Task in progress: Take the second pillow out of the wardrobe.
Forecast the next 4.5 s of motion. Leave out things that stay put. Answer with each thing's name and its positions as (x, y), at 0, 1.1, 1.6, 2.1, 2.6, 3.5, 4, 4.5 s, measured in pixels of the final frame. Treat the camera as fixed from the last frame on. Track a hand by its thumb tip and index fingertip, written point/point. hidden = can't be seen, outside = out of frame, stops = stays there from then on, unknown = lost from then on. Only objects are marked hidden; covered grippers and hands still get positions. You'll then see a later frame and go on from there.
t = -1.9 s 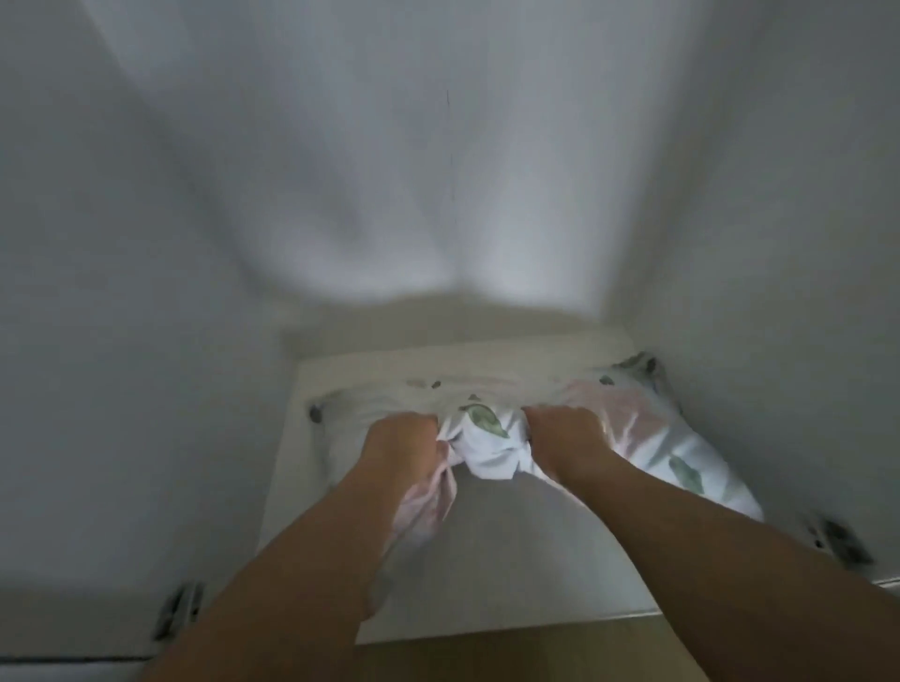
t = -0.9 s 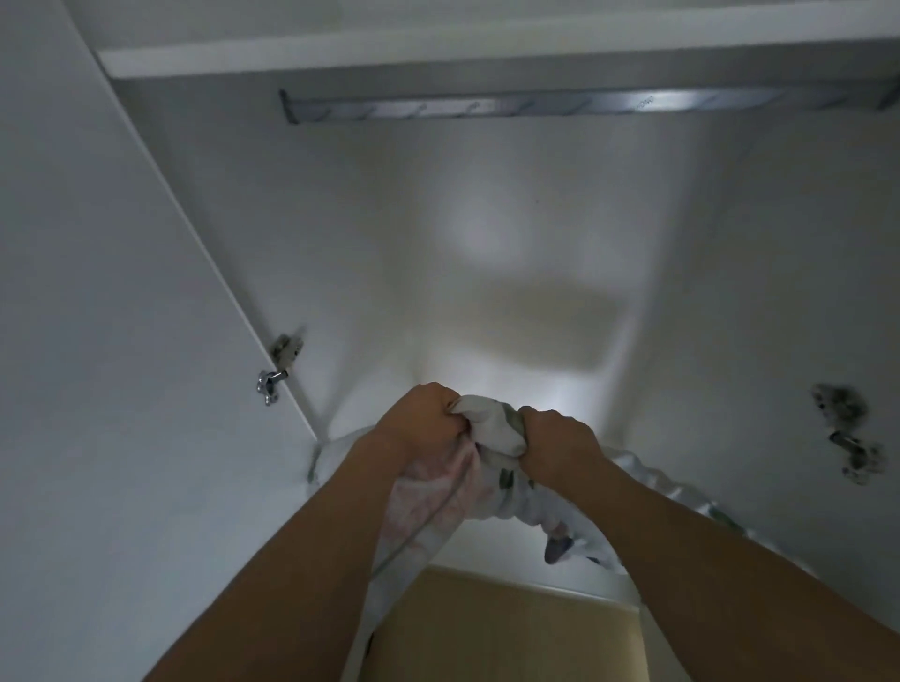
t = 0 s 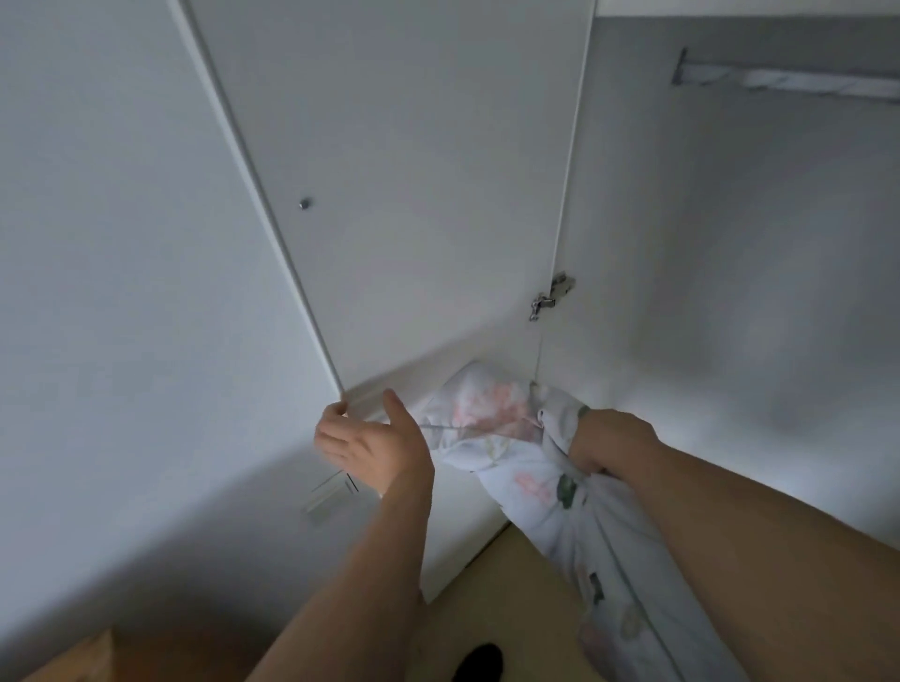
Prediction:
white floral pillow: (570, 499) (737, 626) (860, 653) (870, 619) (842, 630) outside hidden outside
white wardrobe door with black knob: (415, 253) (589, 279) (682, 193) (709, 195) (724, 199) (714, 275) stops
left hand: (391, 394)/(346, 402) (657, 487)/(613, 401) (841, 457)/(748, 350) (854, 412)/(771, 328) (827, 423)/(787, 339) outside unknown
right hand: (585, 449)/(594, 441) (757, 568)/(780, 549) outside outside outside outside unknown

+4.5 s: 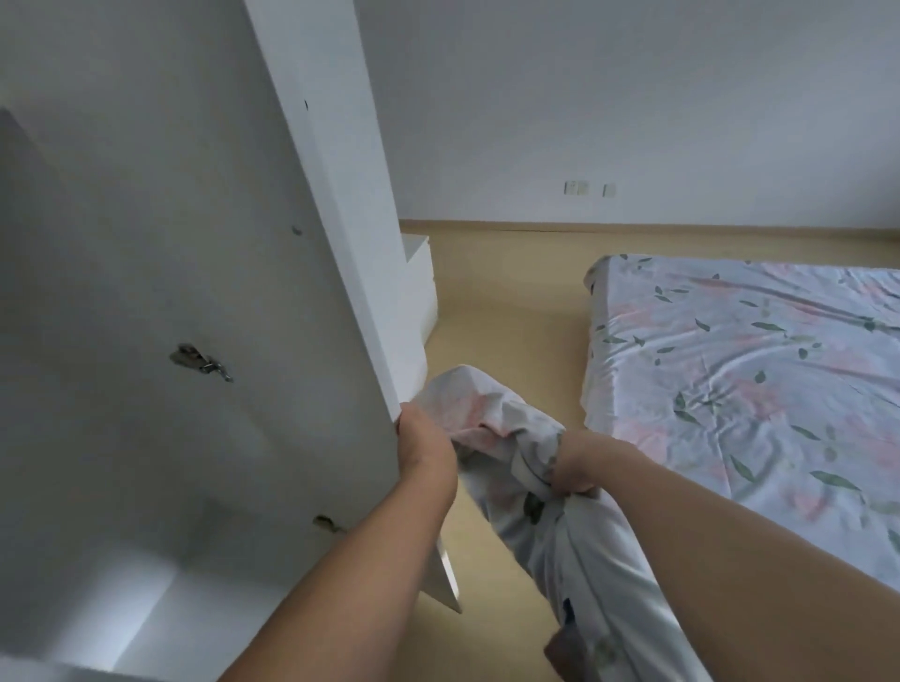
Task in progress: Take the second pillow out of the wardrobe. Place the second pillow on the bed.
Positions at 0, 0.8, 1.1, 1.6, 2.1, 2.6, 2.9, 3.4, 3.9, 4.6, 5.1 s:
white floral pillow: (562, 513) (337, 589) (303, 593) (277, 588) (310, 533) (537, 385) (647, 324) (624, 229) (632, 182) (622, 120) (644, 108)
white wardrobe door with black knob: (288, 288) outside outside outside outside outside hidden hidden hidden hidden hidden
left hand: (441, 446)/(435, 448) (113, 593)/(74, 541) (74, 597)/(53, 539) (39, 594)/(34, 535) (266, 526)/(254, 458) (482, 319)/(486, 320) (590, 253)/(584, 255) (592, 172)/(591, 166) (608, 141)/(608, 142) (601, 95)/(604, 102) (636, 79)/(639, 84)
right hand: (549, 485)/(564, 466) (329, 566)/(335, 542) (297, 562)/(305, 540) (273, 545)/(278, 530) (328, 476)/(328, 468) (553, 342)/(563, 334) (642, 324)/(685, 263) (674, 214)/(684, 206) (674, 166)/(671, 163) (648, 105)/(647, 102) (670, 92)/(668, 90)

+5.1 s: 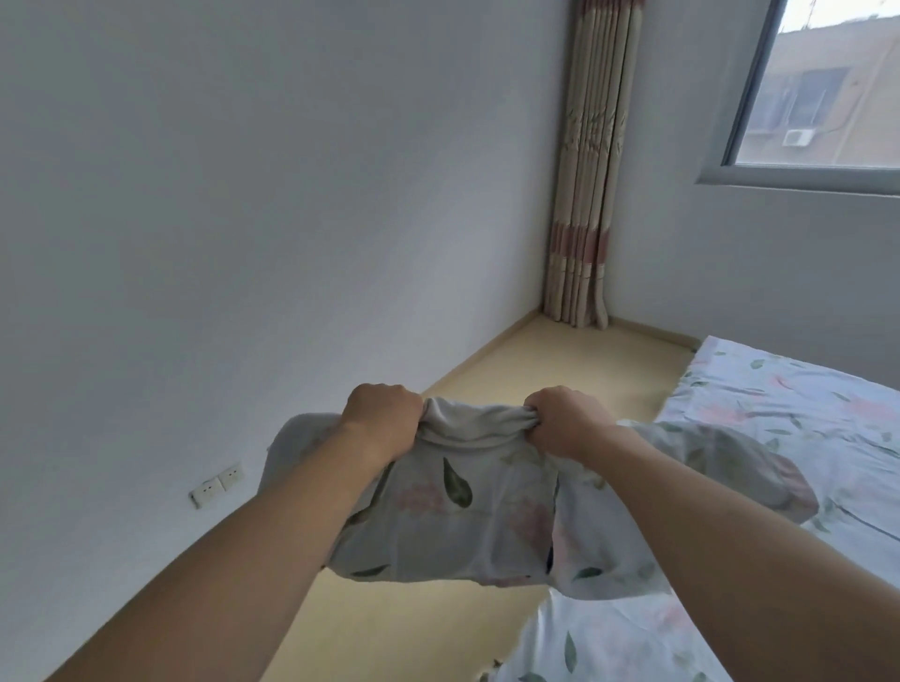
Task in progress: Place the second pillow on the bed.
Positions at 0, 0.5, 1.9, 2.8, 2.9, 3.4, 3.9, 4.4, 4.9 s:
white floral pillow: (513, 499) (441, 358) (601, 228) (703, 205) (712, 202) (776, 205) (851, 204) outside outside
left hand: (396, 412)/(407, 415) (386, 292)/(394, 300) (591, 198)/(593, 203) (696, 180)/(698, 183) (707, 178)/(710, 182) (778, 182)/(778, 184) (868, 182)/(867, 181) outside outside
right hand: (539, 427)/(546, 432) (466, 322)/(467, 322) (622, 214)/(620, 213) (727, 192)/(725, 194) (737, 189)/(734, 192) (806, 197)/(803, 197) (887, 198)/(884, 195) outside outside

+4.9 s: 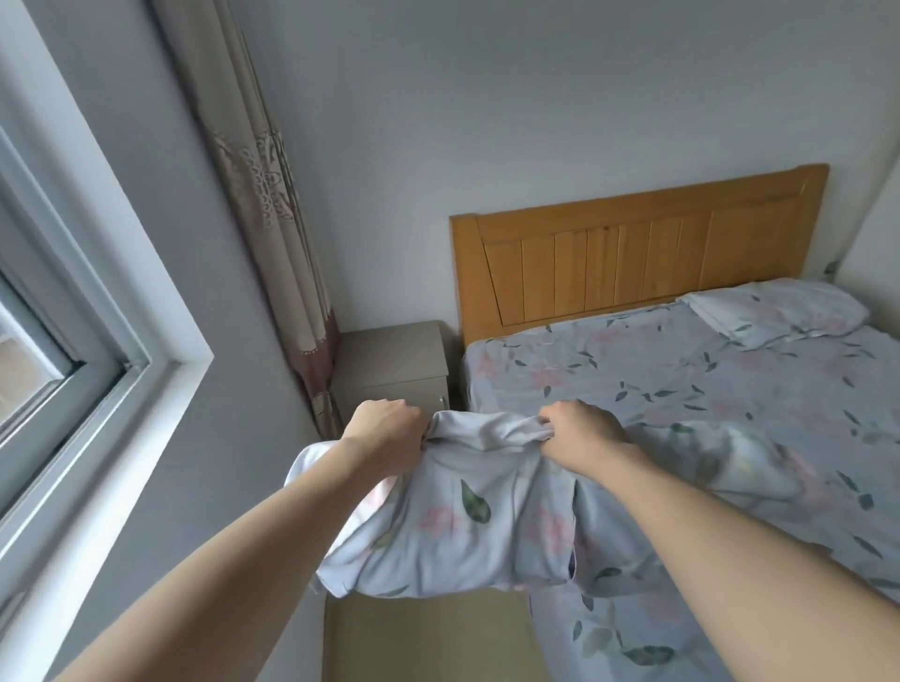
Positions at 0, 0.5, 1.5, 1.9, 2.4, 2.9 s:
white floral pillow: (534, 503) (504, 370) (547, 286) (557, 264) (548, 342) (552, 346)
left hand: (416, 437)/(411, 440) (439, 321)/(434, 322) (521, 263)/(511, 266) (535, 247)/(528, 249) (547, 371)/(547, 373) (542, 377)/(545, 379)
right hand: (554, 436)/(551, 438) (522, 337)/(525, 331) (577, 269)/(572, 273) (588, 245)/(583, 251) (597, 355)/(597, 361) (586, 379)/(587, 381)

